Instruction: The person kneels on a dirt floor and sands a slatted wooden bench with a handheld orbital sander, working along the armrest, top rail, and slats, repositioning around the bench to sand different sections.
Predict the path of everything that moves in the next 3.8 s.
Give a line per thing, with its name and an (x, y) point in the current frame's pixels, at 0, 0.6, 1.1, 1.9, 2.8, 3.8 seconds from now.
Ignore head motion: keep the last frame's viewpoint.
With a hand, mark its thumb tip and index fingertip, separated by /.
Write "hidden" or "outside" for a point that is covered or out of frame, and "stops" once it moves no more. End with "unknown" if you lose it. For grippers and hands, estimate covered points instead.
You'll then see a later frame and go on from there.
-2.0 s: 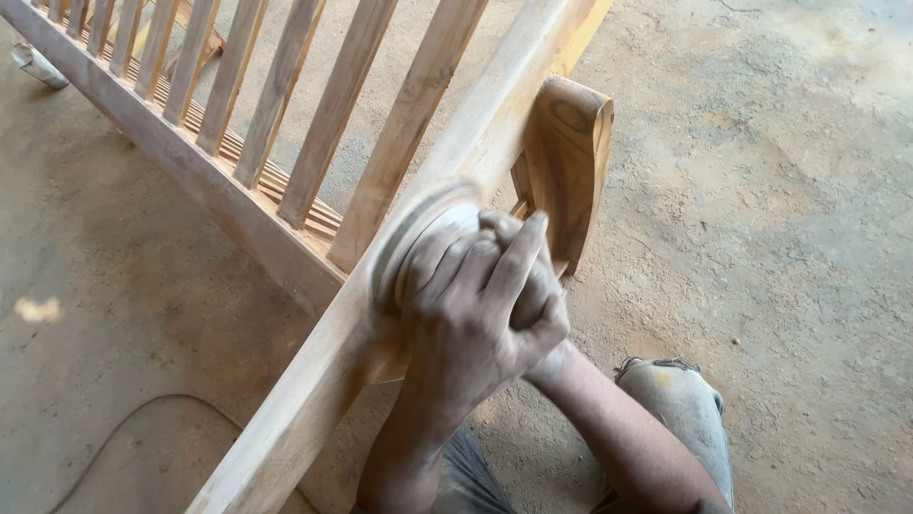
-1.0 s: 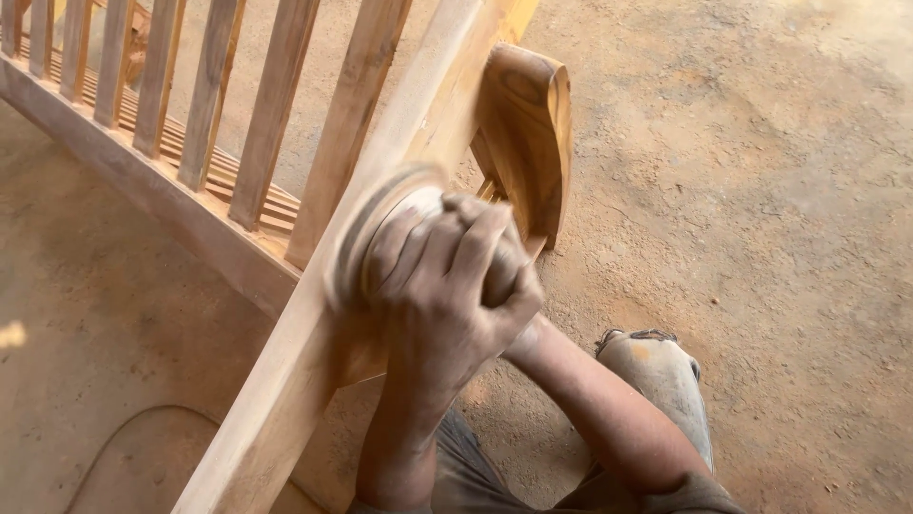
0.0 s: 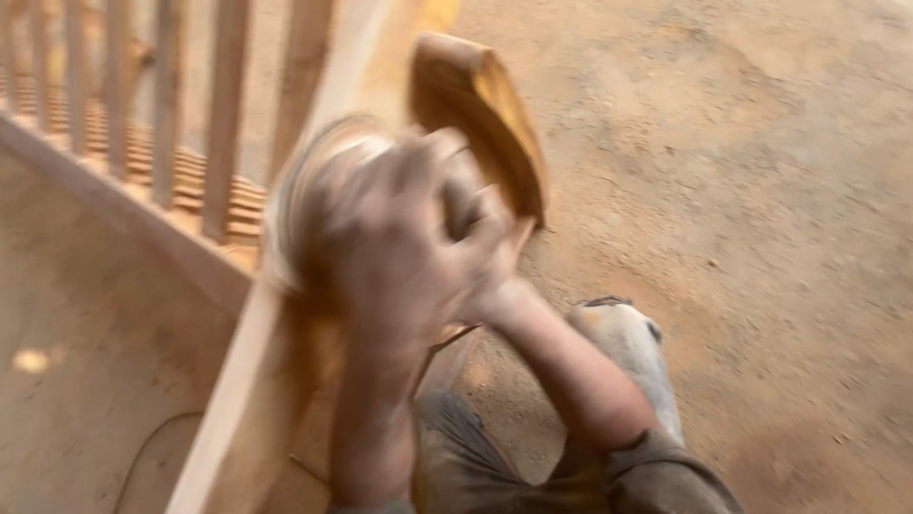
orbital sander: (364, 200) (387, 166) (364, 244) (321, 326) (416, 162) (362, 301)
left hand: (495, 192)/(455, 142) (485, 164)/(464, 122) (464, 230)/(434, 194) (419, 318)/(373, 290) (519, 162)/(494, 114) (441, 307)/(419, 275)
right hand: (368, 272)/(398, 161) (384, 247)/(426, 137) (376, 295)/(390, 216) (347, 340)/(341, 291) (420, 193)/(451, 143) (397, 290)/(391, 261)

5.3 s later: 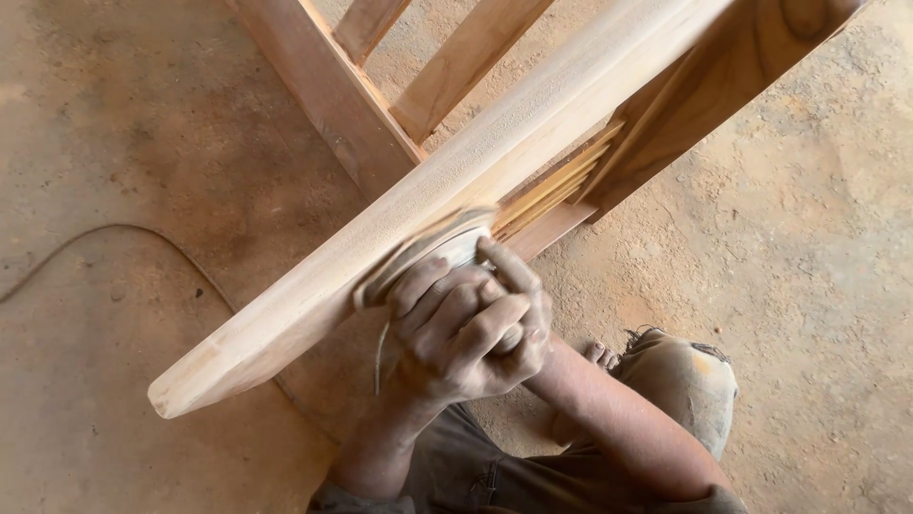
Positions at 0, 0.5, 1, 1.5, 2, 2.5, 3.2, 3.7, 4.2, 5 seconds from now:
orbital sander: (449, 278) (515, 223) (455, 264) (473, 246) (534, 181) (437, 289) (543, 194) (443, 276) (694, 51) (580, 164)
left hand: (534, 320)/(519, 301) (597, 261)/(597, 236) (546, 297)/(532, 274) (562, 274)/(548, 250) (633, 225)/(623, 190) (512, 332)/(493, 308) (646, 244)/(636, 216) (523, 315)/(496, 290) (840, 92)/(833, 57) (702, 212)/(690, 184)
right hand: (464, 288)/(492, 261) (539, 234)/(556, 197) (468, 280)/(490, 242) (482, 261)/(502, 220) (525, 217)/(528, 172) (441, 305)/(455, 271) (584, 189)/(600, 190) (452, 288)/(463, 262) (767, 66)/(775, 71) (610, 166)/(628, 172)

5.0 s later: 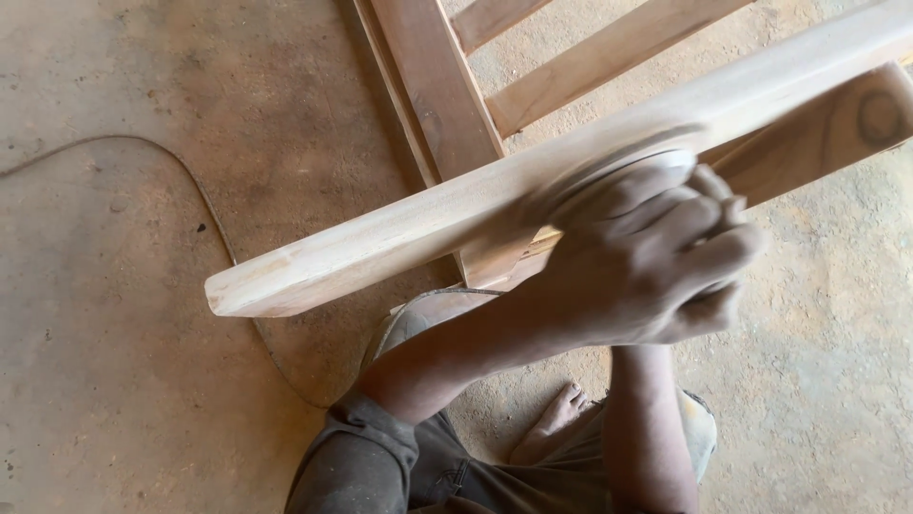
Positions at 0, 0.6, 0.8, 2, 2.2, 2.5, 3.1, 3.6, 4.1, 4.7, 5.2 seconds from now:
orbital sander: (639, 200) (374, 316) (382, 313) (471, 279) (412, 301) (329, 325) (446, 267) (384, 296) (440, 283) (362, 321) (332, 327)
left hand: (746, 267)/(744, 240) (434, 367)/(419, 339) (438, 374)/(421, 343) (551, 369)/(542, 330) (477, 383)/(476, 349) (391, 397)/(377, 371) (523, 330)/(471, 297) (487, 358)/(388, 352) (512, 364)/(438, 314) (418, 393)/(332, 345) (395, 397)/(331, 348)
right hand: (660, 211)/(676, 220) (385, 338)/(383, 331) (396, 343)/(413, 314) (492, 286)/(520, 233) (430, 330)/(460, 291) (349, 351)/(361, 376) (458, 290)/(493, 231) (396, 306)/(395, 293) (452, 295)/(469, 271) (380, 316)/(375, 289) (352, 336)/(343, 308)

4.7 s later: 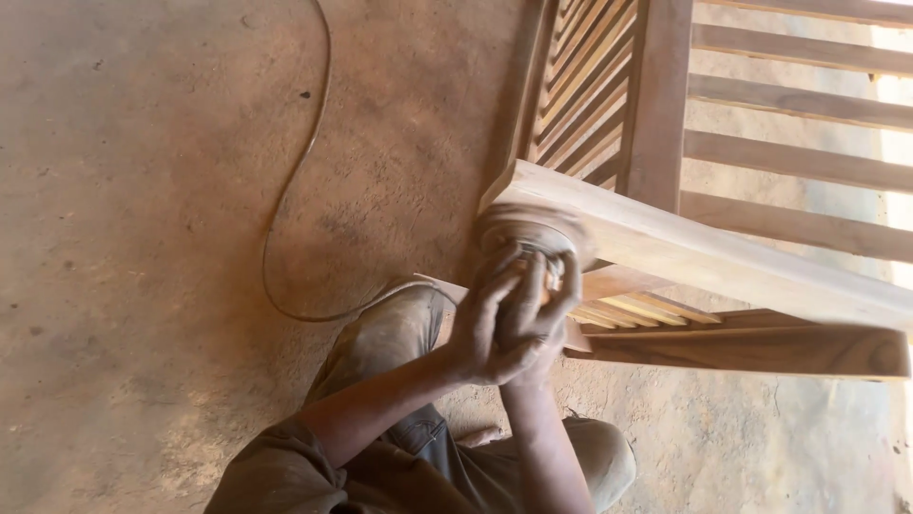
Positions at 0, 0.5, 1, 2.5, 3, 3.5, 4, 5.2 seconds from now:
orbital sander: (528, 260) (489, 249) (493, 247) (484, 265) (506, 269) (561, 273) (511, 260) (568, 261)
left hand: (540, 333)/(516, 259) (503, 327)/(489, 261) (500, 326)/(506, 276) (537, 327)/(536, 299) (555, 330)/(554, 305) (604, 354)/(615, 323) (541, 327)/(541, 295) (587, 337)/(591, 301)
right hand: (522, 267)/(548, 246) (478, 266)/(506, 242) (477, 282)/(511, 253) (463, 288)/(484, 266) (500, 274)/(530, 271) (547, 276)/(555, 276) (497, 289)/(520, 265) (549, 288)/(580, 266)

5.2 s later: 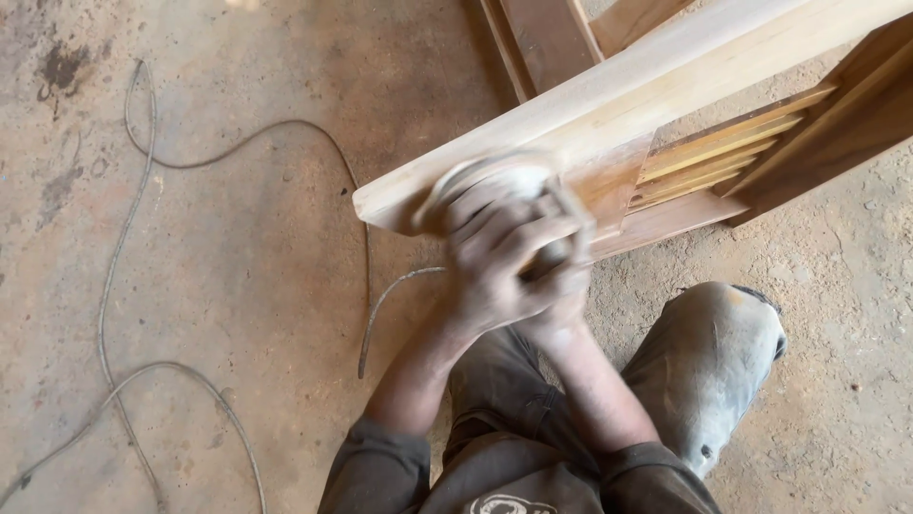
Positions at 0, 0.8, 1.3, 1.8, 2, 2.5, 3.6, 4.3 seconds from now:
orbital sander: (506, 211) (550, 203) (560, 210) (498, 226) (531, 223) (525, 230) (516, 226) (530, 216)
left hand: (575, 271)/(556, 232) (618, 261)/(604, 226) (612, 287)/(601, 238) (534, 304)/(513, 247) (578, 305)/(554, 244) (518, 276)/(520, 252) (535, 261)/(524, 258) (564, 255)/(554, 251)
right hand: (511, 247)/(536, 199) (576, 250)/(577, 189) (568, 240)/(609, 198) (518, 261)/(511, 226) (569, 285)/(549, 227) (566, 274)/(547, 247) (547, 282)/(541, 237) (573, 279)/(571, 228)

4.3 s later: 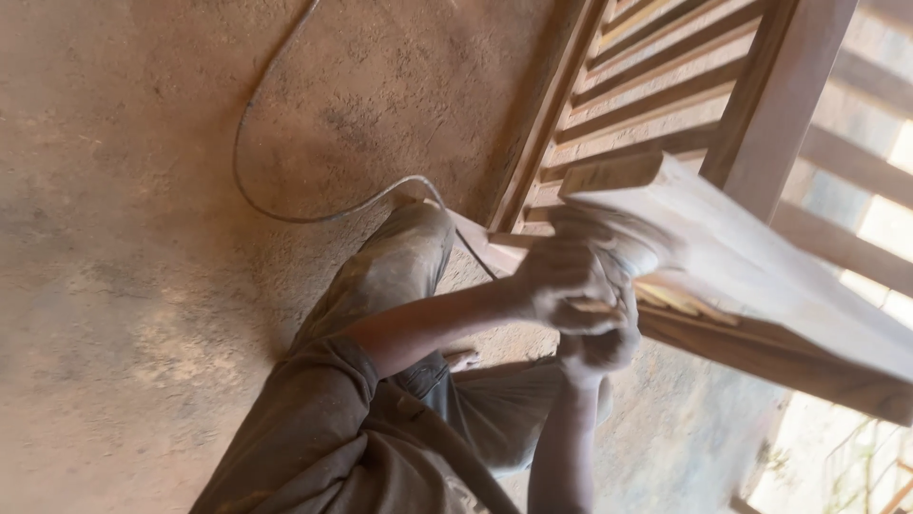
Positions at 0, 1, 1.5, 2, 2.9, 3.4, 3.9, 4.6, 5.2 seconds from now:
orbital sander: (602, 254) (586, 252) (574, 252) (614, 272) (682, 305) (568, 234) (742, 348) (559, 220) (744, 328)
left hand: (623, 316)/(605, 301) (603, 306)/(582, 297) (593, 302)/(576, 288) (639, 329)/(620, 307) (726, 387)/(695, 356) (595, 289)/(583, 268) (780, 421)/(797, 411) (533, 283)/(537, 252) (774, 409)/(785, 393)
right hand: (569, 316)/(623, 293) (545, 310)/(602, 291) (539, 303)/(593, 282) (570, 321)/(625, 308) (628, 298)/(667, 308) (505, 292)/(563, 269) (712, 352)/(745, 363) (513, 286)/(562, 265) (703, 325)/(704, 337)

